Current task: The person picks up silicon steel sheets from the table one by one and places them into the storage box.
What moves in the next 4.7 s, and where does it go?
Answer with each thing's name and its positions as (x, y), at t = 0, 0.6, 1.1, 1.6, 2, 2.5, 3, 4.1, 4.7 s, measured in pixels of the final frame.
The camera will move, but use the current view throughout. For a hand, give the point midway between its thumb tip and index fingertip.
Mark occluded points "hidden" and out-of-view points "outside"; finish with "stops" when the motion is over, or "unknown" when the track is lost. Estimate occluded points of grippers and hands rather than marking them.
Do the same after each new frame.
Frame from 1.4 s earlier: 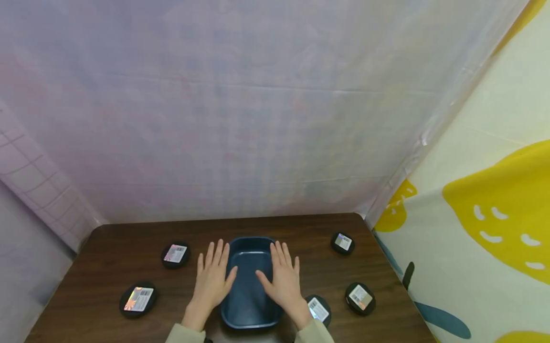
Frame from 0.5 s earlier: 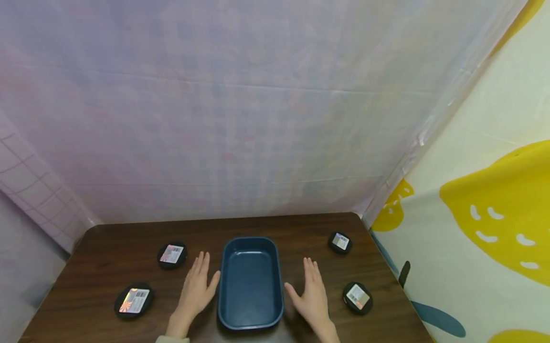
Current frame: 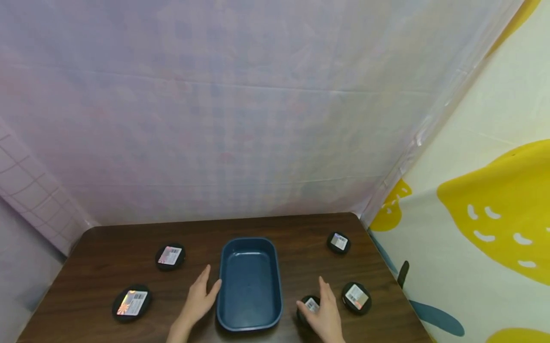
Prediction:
black round disc with barcode label: (310, 309) (310, 309) (310, 311) (311, 311) (312, 310) (315, 295) (318, 281) (326, 265) (311, 262)
left hand: (213, 271) (216, 279) stops
right hand: (307, 289) (308, 305) (309, 310) (309, 310) (309, 309) (312, 295) (315, 280) (324, 264) (309, 261)

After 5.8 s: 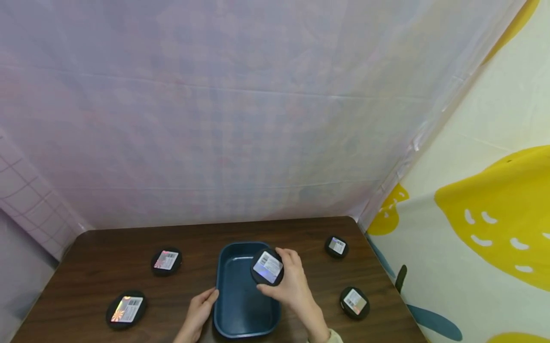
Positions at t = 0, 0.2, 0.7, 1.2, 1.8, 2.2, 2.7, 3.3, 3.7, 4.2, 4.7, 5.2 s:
black round disc with barcode label: (267, 267) (261, 272) (256, 272) (253, 275) (250, 285) (247, 291) (245, 298) (245, 302) stops
right hand: (265, 267) (260, 271) (254, 272) (250, 275) (248, 284) (245, 290) (243, 298) (243, 303) (243, 304) (244, 306) (244, 307) (248, 287)

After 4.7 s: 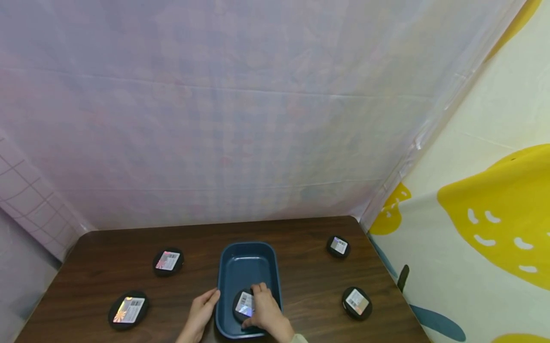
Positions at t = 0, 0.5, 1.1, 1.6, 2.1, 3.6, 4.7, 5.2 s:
right hand: (245, 307) (250, 287) (279, 272) (301, 269) (319, 275) (356, 298) (355, 303) (360, 295)

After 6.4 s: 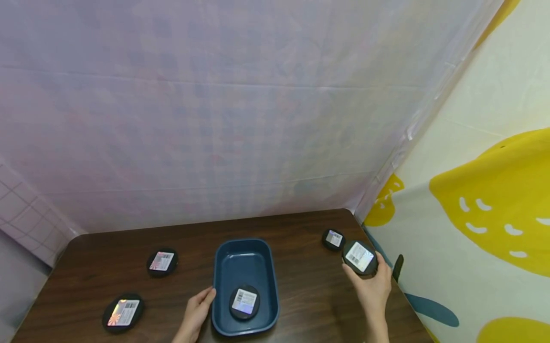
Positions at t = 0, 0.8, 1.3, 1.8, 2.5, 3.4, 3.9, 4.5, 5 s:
black round disc with barcode label: (359, 257) (351, 249) (339, 246) (320, 244) (293, 244) (266, 248) (257, 251) (250, 258) (246, 269)
right hand: (358, 259) (350, 250) (338, 248) (317, 245) (291, 246) (265, 248) (256, 251) (249, 258) (246, 269)

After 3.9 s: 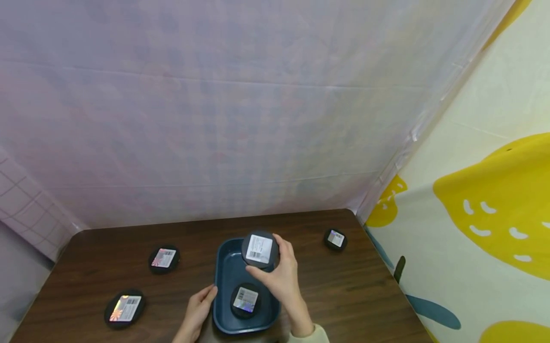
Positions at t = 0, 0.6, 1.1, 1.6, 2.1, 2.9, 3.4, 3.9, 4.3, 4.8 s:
black round disc with barcode label: (260, 250) (253, 257) (248, 268) (246, 275) (244, 284) (244, 292) (246, 294) stops
right hand: (258, 250) (251, 257) (248, 268) (245, 274) (243, 284) (244, 292) (246, 295) (246, 298) (246, 294) (256, 277)

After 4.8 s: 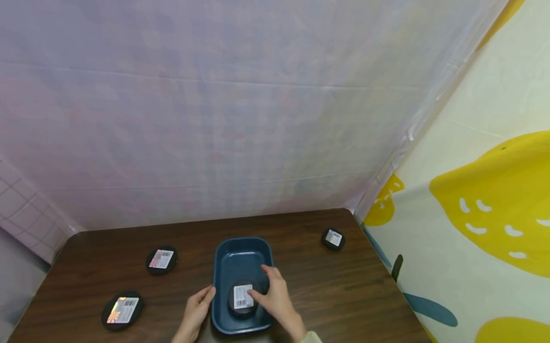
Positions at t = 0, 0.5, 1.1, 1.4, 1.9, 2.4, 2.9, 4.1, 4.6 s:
right hand: (254, 277) (276, 264) (296, 260) (304, 259) (319, 260) (332, 264) (341, 267) (339, 252) (336, 245)

